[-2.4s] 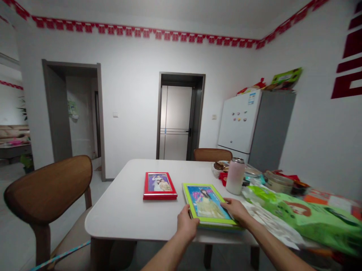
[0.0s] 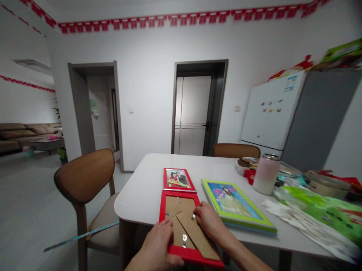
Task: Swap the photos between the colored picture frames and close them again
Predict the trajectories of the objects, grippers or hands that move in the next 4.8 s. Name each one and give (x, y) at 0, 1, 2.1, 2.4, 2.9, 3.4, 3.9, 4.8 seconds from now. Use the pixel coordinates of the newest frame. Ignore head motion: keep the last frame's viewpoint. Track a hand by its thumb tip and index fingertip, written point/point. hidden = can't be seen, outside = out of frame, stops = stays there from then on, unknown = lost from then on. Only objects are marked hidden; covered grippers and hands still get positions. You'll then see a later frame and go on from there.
larger red picture frame: (187, 226) (185, 223) (184, 222) (189, 225) (188, 220) (192, 219) (190, 215) (188, 223)
brown backing board with stand: (187, 225) (185, 221) (185, 219) (184, 213) (143, 208) stops
purple wedding photo with cream back: hidden hidden hidden hidden (186, 218) (190, 216) (165, 203) (158, 213)
left hand: (181, 269)/(178, 227) (184, 266)/(180, 225) (184, 260)/(178, 227) (174, 215)/(170, 201) (132, 211)/(132, 201) (153, 214)/(152, 200) (168, 208)/(167, 191) (162, 244)/(169, 220)
right hand: (198, 215)/(194, 218) (171, 212)/(169, 214) (193, 226)/(188, 213) (189, 210)/(185, 203) (203, 217)/(203, 209) (208, 216)/(202, 203) (204, 209)/(204, 196) (201, 219)/(198, 210)

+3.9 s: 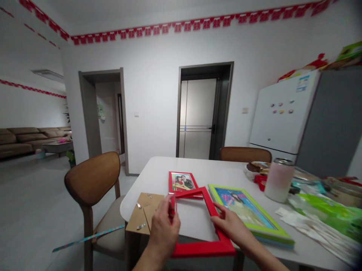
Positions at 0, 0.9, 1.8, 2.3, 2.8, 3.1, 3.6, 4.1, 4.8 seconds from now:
larger red picture frame: (197, 221) (194, 229) (201, 231) stops
brown backing board with stand: (147, 214) (147, 214) (147, 214) (147, 214) (147, 214) (149, 214) (174, 214) (198, 225) (198, 228)
purple wedding photo with cream back: (171, 208) (163, 218) (201, 220) (198, 221) (195, 224) (192, 216) (192, 216) hidden hidden
left hand: (174, 213)/(173, 195) (168, 250)/(175, 225) (179, 221)/(174, 208) (195, 270)/(196, 240) (195, 266)/(194, 242) (142, 243)/(147, 215) (166, 236)/(168, 221) (193, 251)/(192, 240) (199, 265)/(188, 231)
right hand: (211, 216)/(211, 202) (209, 226)/(205, 216) (212, 213)/(203, 204) (207, 213)/(199, 210) (204, 215)/(206, 215) (166, 219)/(165, 210) (187, 230)/(180, 215) (213, 243)/(204, 232) (210, 220)/(208, 224)

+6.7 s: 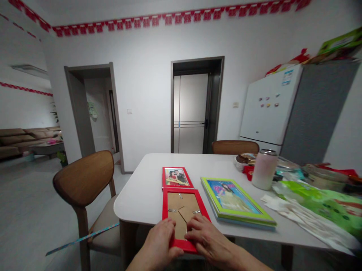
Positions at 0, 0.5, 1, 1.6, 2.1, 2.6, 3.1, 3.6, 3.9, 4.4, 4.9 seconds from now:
larger red picture frame: (186, 217) (186, 218) (209, 193) (233, 195) stops
smaller red picture frame: (176, 178) (176, 178) (176, 178) (176, 178) (177, 178) (178, 204) (169, 197) (174, 210) (175, 211) stops
purple wedding photo with cream back: hidden hidden (210, 191) (234, 194) stops
left hand: (181, 254)/(176, 224) (196, 254)/(196, 226) (199, 193)/(185, 180) (222, 207)/(217, 197) (177, 206)/(173, 193) (195, 242)/(191, 217) (164, 195)/(158, 182) (161, 232)/(156, 213) (162, 239)/(164, 219) (166, 241)/(167, 220) (168, 243)/(167, 219)
right hand: (195, 242)/(189, 247) (212, 206)/(207, 198) (219, 196)/(213, 189) (249, 193)/(244, 191) (183, 195)/(178, 184) (198, 231)/(187, 221) (180, 205)/(178, 194) (182, 225)/(177, 214) (180, 225)/(172, 223) (184, 209)/(178, 207) unknown

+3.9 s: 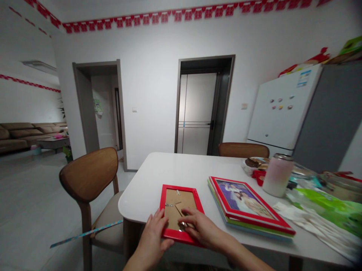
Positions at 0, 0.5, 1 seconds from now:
left hand: (168, 241)/(170, 221) (173, 244)/(173, 222) (174, 247)/(174, 221)
right hand: (188, 228)/(179, 226) (191, 212)/(185, 209) unknown

